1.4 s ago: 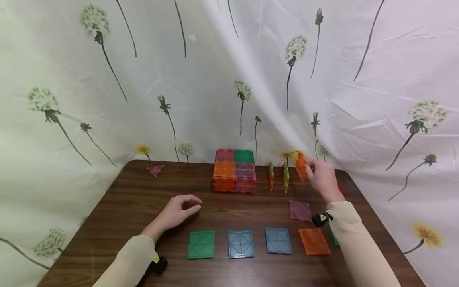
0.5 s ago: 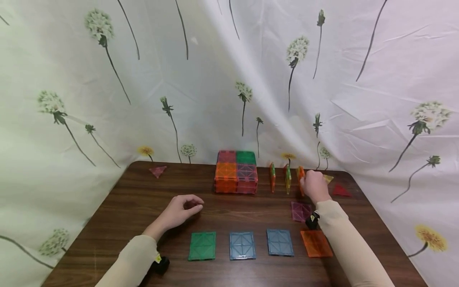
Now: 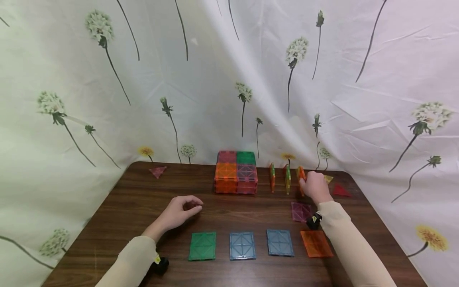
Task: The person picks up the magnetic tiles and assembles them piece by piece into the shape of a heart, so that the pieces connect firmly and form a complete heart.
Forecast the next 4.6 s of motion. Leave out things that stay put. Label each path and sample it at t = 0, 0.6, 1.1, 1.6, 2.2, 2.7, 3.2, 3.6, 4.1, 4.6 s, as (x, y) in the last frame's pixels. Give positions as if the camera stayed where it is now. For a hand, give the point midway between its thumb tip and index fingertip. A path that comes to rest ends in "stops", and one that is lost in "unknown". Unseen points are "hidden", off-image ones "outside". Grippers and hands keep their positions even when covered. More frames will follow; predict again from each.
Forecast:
yellow triangle tile: (328, 179) (323, 178) (324, 179) (325, 180) (331, 176) (328, 173) (310, 177) (290, 180) (263, 188) (243, 201)
pink triangle tile: (158, 171) (158, 171) (158, 171) (158, 171) (157, 168) (159, 171) (157, 180) (177, 184) (209, 199) (226, 211)
left hand: (193, 206) (185, 205) (175, 204) (162, 182) (152, 168) (151, 170) (150, 176) (168, 181) (202, 192) (216, 205)
right hand: (295, 183) (318, 179) (319, 182) (318, 180) (324, 176) (320, 175) (304, 177) (285, 179) (257, 186) (236, 200)

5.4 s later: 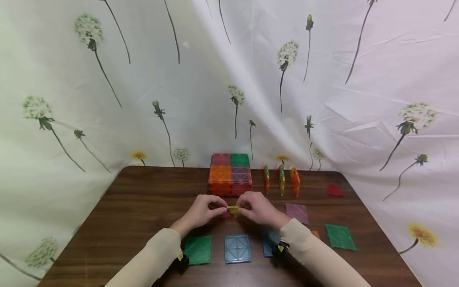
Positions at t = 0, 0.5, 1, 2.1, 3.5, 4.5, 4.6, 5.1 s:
red triangle tile: (335, 191) (335, 191) (335, 191) (335, 191) (334, 193) (293, 194) (285, 198) (263, 208)
right hand: (228, 209) (228, 210) (230, 206) (319, 189) (329, 193) (286, 195) (278, 197) (255, 207)

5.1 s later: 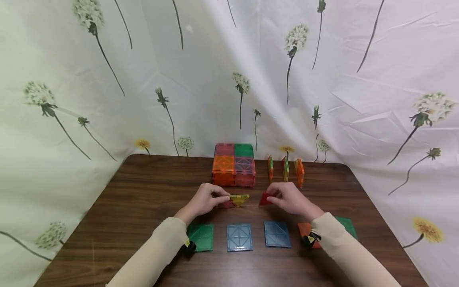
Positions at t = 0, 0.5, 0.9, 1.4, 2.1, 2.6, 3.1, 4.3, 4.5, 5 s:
red triangle tile: (265, 199) (254, 202) (249, 203) (248, 204) (250, 205) (250, 205) (249, 205) (246, 204) stops
green square tile: (201, 238) (201, 238) (201, 238) (201, 238) (201, 238) (201, 236) (203, 226) (217, 205) stops
left hand: (221, 198) (221, 198) (220, 198) (221, 199) (198, 228) (197, 233) (197, 220) (210, 204) stops
right hand: (257, 197) (246, 199) (244, 200) (239, 201) (240, 200) (240, 200) (240, 200) (237, 200) stops

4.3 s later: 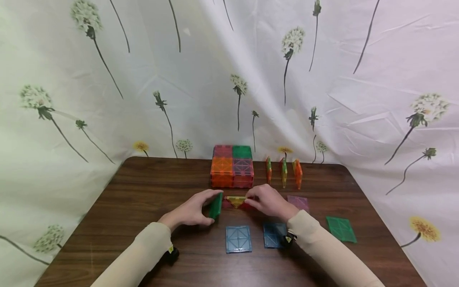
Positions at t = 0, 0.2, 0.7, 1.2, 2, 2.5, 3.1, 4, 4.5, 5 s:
orange and green trapezoid of magnetic tiles: (269, 170) (269, 170) (269, 170) (269, 170) (269, 170) (268, 171) (268, 167) (268, 162) (255, 191) (252, 206)
right hand: (236, 201) (235, 201) (235, 201) (236, 197) (268, 177) (261, 173) (263, 171) (269, 167) (261, 191) (254, 205)

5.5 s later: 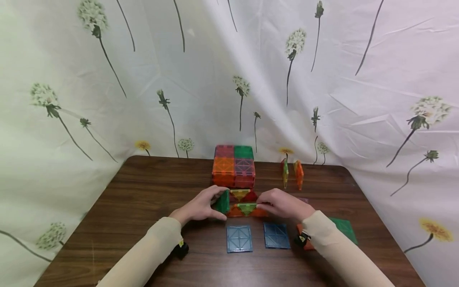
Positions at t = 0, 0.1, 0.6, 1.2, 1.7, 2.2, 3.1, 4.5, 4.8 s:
blue square tile: (240, 238) (240, 238) (240, 238) (240, 238) (240, 238) (240, 238) (240, 238) (252, 210) (261, 199)
right hand: (247, 208) (246, 209) (242, 210) (243, 209) (244, 209) (242, 210) (254, 214) (245, 209) (254, 197)

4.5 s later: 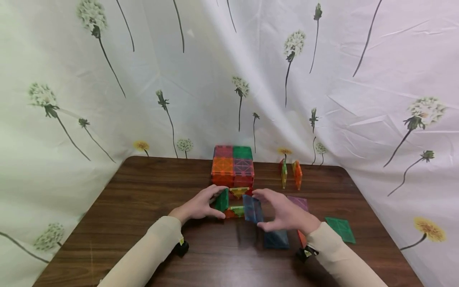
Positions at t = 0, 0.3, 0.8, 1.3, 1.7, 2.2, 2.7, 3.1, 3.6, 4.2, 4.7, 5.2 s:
blue square tile: (252, 210) (261, 199) (259, 200) (257, 202) stops
purple square tile: (300, 203) (300, 203) (300, 203) (300, 203) (299, 204) (297, 205) (296, 206) (292, 202) (266, 195) (243, 197) stops
right hand: (245, 208) (253, 197) (250, 199) (249, 203) (251, 204) (273, 201) (282, 207) (278, 202) (251, 196) (229, 197) (226, 198) (237, 198)

